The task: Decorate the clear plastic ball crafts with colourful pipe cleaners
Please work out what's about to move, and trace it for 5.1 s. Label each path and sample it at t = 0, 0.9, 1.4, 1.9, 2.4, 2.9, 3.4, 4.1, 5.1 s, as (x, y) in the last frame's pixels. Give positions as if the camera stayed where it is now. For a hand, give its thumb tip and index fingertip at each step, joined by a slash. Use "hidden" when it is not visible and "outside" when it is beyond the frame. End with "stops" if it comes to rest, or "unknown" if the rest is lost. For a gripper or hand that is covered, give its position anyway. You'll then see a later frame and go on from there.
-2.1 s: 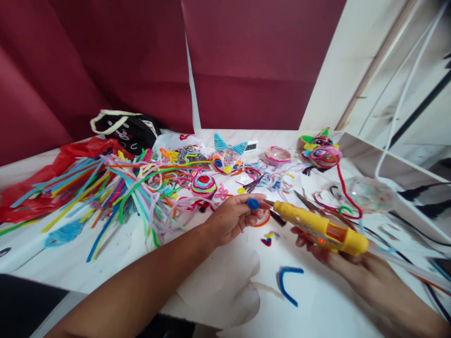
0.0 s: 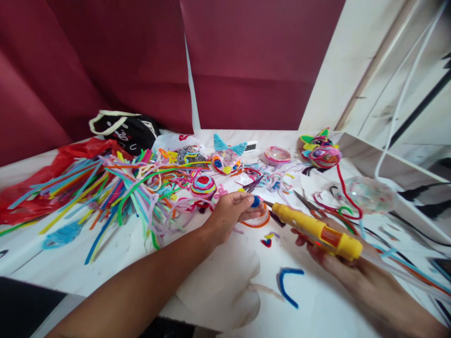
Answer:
yellow hot glue gun: (318, 232) (320, 231) (324, 232) (323, 232) (320, 232) (319, 234) (314, 236) (331, 249) hidden
small blue pipe cleaner coil: (255, 202) (255, 202) (246, 200) (252, 204) (255, 207) (257, 202) (256, 199) (257, 203) (253, 212)
left hand: (254, 198)/(257, 199) (254, 197)/(257, 199) (252, 197)/(252, 200) (252, 197)/(257, 198) (260, 200)/(258, 199) (258, 202)/(258, 196) (258, 199)/(254, 196) (262, 207)/(258, 201) (263, 211)/(257, 210)
right hand: (314, 246)/(304, 244) (311, 244)/(303, 241) (313, 245)/(302, 234) (315, 250)/(306, 244) (311, 251)/(304, 245) (310, 248)/(303, 242) (311, 248)/(304, 234) (320, 253)/(305, 236) unknown

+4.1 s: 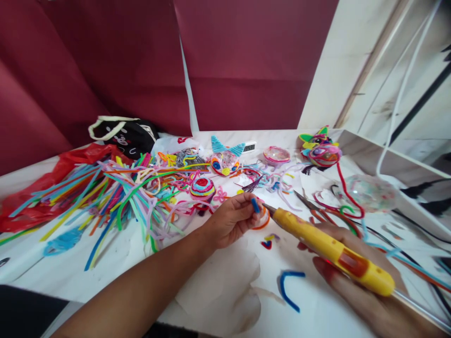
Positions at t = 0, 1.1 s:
small blue pipe cleaner coil: (255, 206) (250, 215)
left hand: (259, 209)/(256, 203) (260, 214)/(254, 213)

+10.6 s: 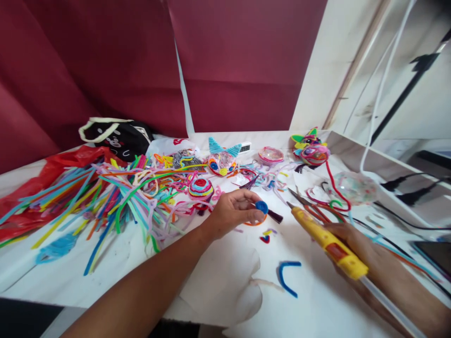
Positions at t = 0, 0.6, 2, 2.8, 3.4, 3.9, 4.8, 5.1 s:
yellow hot glue gun: (328, 244) (330, 260) (313, 265) stops
small blue pipe cleaner coil: (261, 207) (264, 208) (269, 218) (268, 209) (268, 200) (269, 201) (265, 211) (266, 213)
left hand: (267, 217)/(260, 203) (268, 219)/(260, 203) (265, 220)/(269, 216) (258, 213)/(264, 206) (261, 224)/(244, 200) (259, 224)/(250, 198) (266, 229)/(265, 198) (265, 231)/(265, 198)
right hand: (333, 247)/(320, 232) (349, 269)/(320, 245) (271, 225)/(279, 229) (275, 219)/(275, 222) (271, 200)/(278, 205) (275, 204)/(278, 208) (268, 213)/(275, 217) (270, 214)/(275, 217)

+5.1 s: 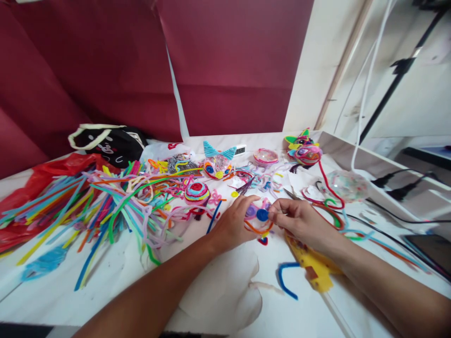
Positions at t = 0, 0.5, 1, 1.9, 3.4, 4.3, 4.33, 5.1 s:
left hand: (263, 234)/(261, 200) (265, 245)/(261, 199) (262, 219)/(261, 200) stops
right hand: (267, 217)/(272, 219) (271, 219)/(272, 221) (270, 218)/(271, 221) (267, 209)/(271, 205) (266, 212)/(270, 206) (266, 213)/(272, 203) stops

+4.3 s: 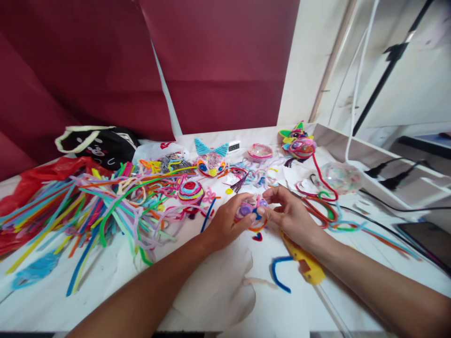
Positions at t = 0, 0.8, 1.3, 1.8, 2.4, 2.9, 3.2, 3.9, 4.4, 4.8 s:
left hand: (254, 215)/(253, 198) (253, 215)/(253, 198) (254, 216)/(254, 198) (259, 228)/(255, 198) (256, 234)/(256, 196) (254, 231)/(251, 191) (254, 227)/(253, 194) (259, 213)/(253, 192) (260, 221)/(255, 190) (257, 226)/(255, 193)
right hand: (257, 210)/(265, 199) (259, 207)/(264, 198) (264, 203)/(268, 195) (266, 201)/(270, 193) (265, 222)/(257, 195) (263, 219)/(258, 198) (265, 220)/(258, 199) (266, 219)/(255, 200) stops

